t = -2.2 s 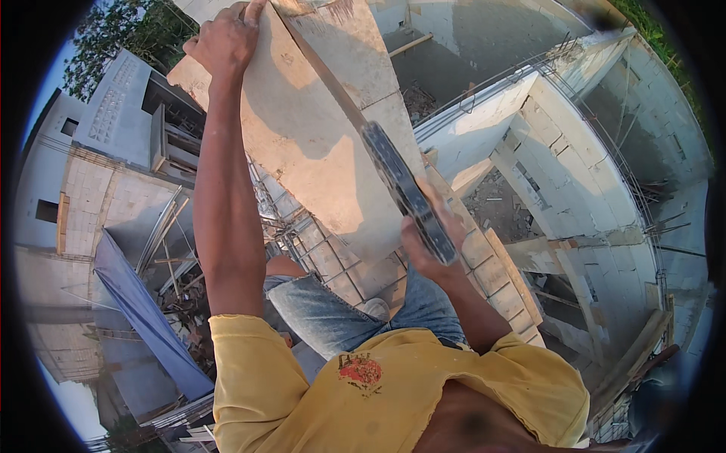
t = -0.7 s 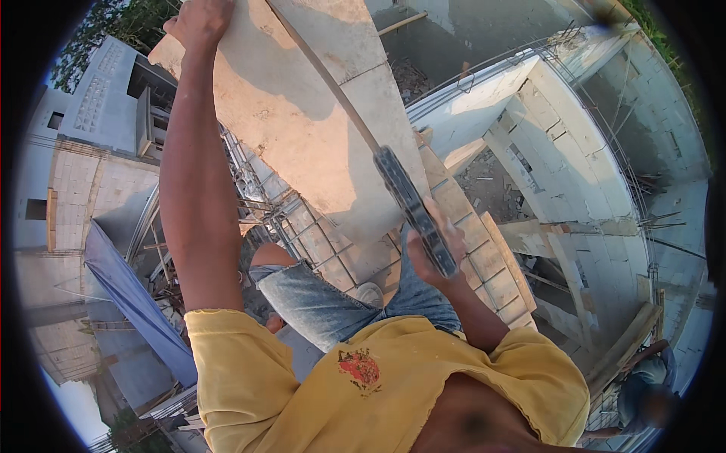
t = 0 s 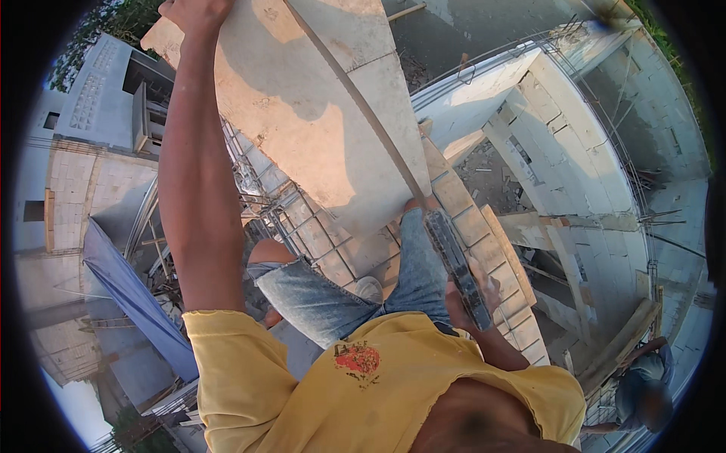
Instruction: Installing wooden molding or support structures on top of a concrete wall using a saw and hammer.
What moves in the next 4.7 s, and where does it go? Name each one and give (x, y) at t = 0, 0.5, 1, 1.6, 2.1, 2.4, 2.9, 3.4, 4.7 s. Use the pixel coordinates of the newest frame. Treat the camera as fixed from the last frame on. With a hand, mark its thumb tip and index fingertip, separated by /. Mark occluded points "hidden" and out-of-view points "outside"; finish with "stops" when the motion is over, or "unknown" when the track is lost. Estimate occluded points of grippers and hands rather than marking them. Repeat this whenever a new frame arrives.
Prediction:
hand saw with black handle: (417, 195) (413, 197) (401, 169) (412, 198) (402, 181) outside (367, 70) (443, 161) (400, 115)
plywood board: (301, 93) (302, 92) (302, 90) (299, 93) (300, 96) (315, 88) (307, 87) (326, 90) (318, 95)
right hand: (444, 266)/(459, 237) (446, 269)/(457, 244) (425, 242)/(434, 206) (444, 274)/(449, 244) (435, 258)/(443, 228) (383, 116)/(393, 62) (408, 164)/(420, 113) (469, 252)/(483, 219) (446, 204)/(456, 163)

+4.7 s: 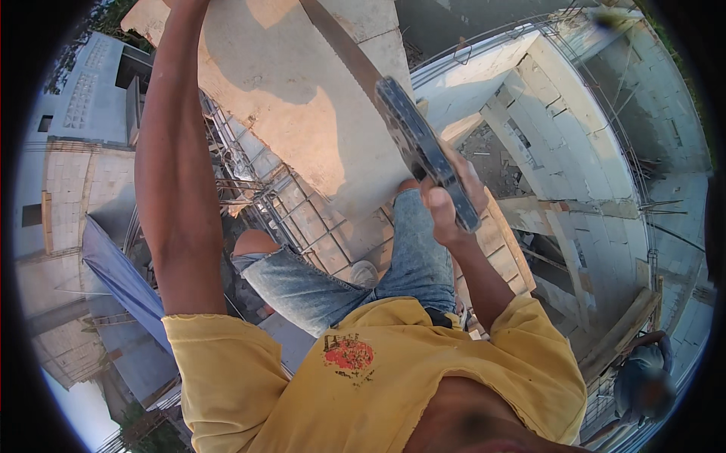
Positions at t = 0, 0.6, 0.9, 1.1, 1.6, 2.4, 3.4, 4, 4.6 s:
hand saw with black handle: (381, 88) (374, 59) (333, 72) (395, 193) (393, 178) (396, 127) (410, 116) (427, 140) (355, 46)
plywood board: (297, 74) (293, 64) (281, 71) (272, 78) (283, 74) (303, 62) (316, 71) (302, 61) (296, 52)
right hand: (434, 186)/(445, 140) (420, 152)/(427, 110) (370, 172)/(386, 126) (441, 299)/(457, 255) (432, 271)/(446, 226) (437, 228)/(447, 182) (431, 232)/(446, 186) (457, 235)/(464, 205) (393, 137)/(412, 101)

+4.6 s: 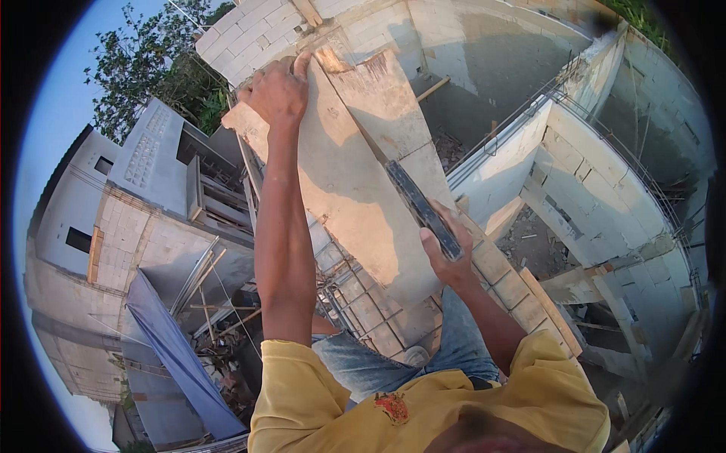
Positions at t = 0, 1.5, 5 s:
hand saw with black handle: (389, 166) (435, 271) (417, 222)
left hand: (307, 57)/(289, 62) (265, 60)/(248, 61) unknown
right hand: (425, 235)/(436, 205) (466, 341)/(479, 310) (392, 228)/(407, 192)

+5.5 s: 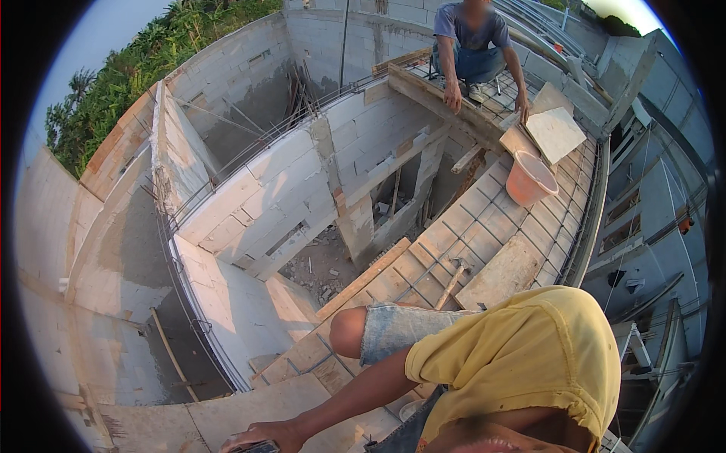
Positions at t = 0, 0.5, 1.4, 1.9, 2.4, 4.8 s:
hand saw with black handle: (255, 447) outside (329, 171) (508, 223) (501, 235) (505, 242)
plywood board: hidden outside (220, 445) hidden hidden hidden
right hand: outside outside (378, 230)/(367, 203) (506, 269)/(496, 257) (484, 279)/(476, 267) (472, 266)/(477, 271)

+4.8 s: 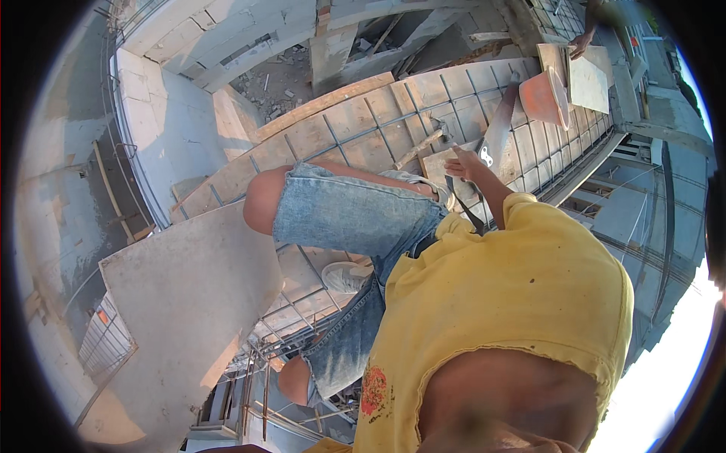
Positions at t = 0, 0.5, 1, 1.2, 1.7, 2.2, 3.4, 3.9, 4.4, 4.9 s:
plywood board: hidden hidden (163, 423) outside outside outside outside outside outside outside
wooden-handled claw hammer: (421, 146) (438, 142) (305, 108) hidden hidden hidden hidden hidden hidden hidden
right hand: (449, 139)/(449, 146) (441, 124)/(442, 129) (339, 29)/(345, 34) (113, 205)/(111, 135) outside/(131, 448) (154, 448)/(121, 418) unknown

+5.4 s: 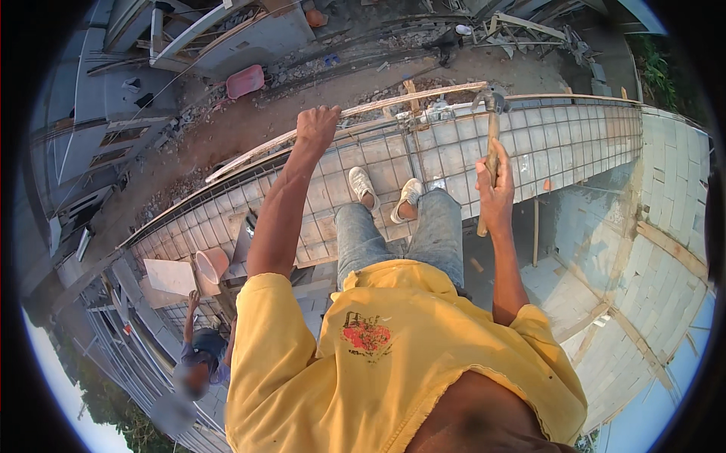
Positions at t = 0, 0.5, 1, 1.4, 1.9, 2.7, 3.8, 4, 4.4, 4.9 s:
plywood board: (346, 114) (361, 108) (354, 120) (356, 111) (361, 118) (368, 119) stops
wooden-handled claw hammer: (492, 149) (387, 80) (364, 94) (369, 88) (375, 97) (387, 100) stops
left hand: (329, 119)/(333, 113) (355, 112)/(357, 110) (364, 114)/(364, 114) (366, 107)/(366, 104) (332, 127)/(335, 123) (341, 125)/(345, 123) (345, 129)/(349, 123) (342, 130)/(347, 122) stops
right hand: (478, 166)/(489, 144) (396, 110)/(383, 88) (374, 107)/(369, 103) (382, 101)/(380, 101) (387, 109)/(383, 109) (398, 112)/(391, 107) (407, 110)/(398, 108) stops

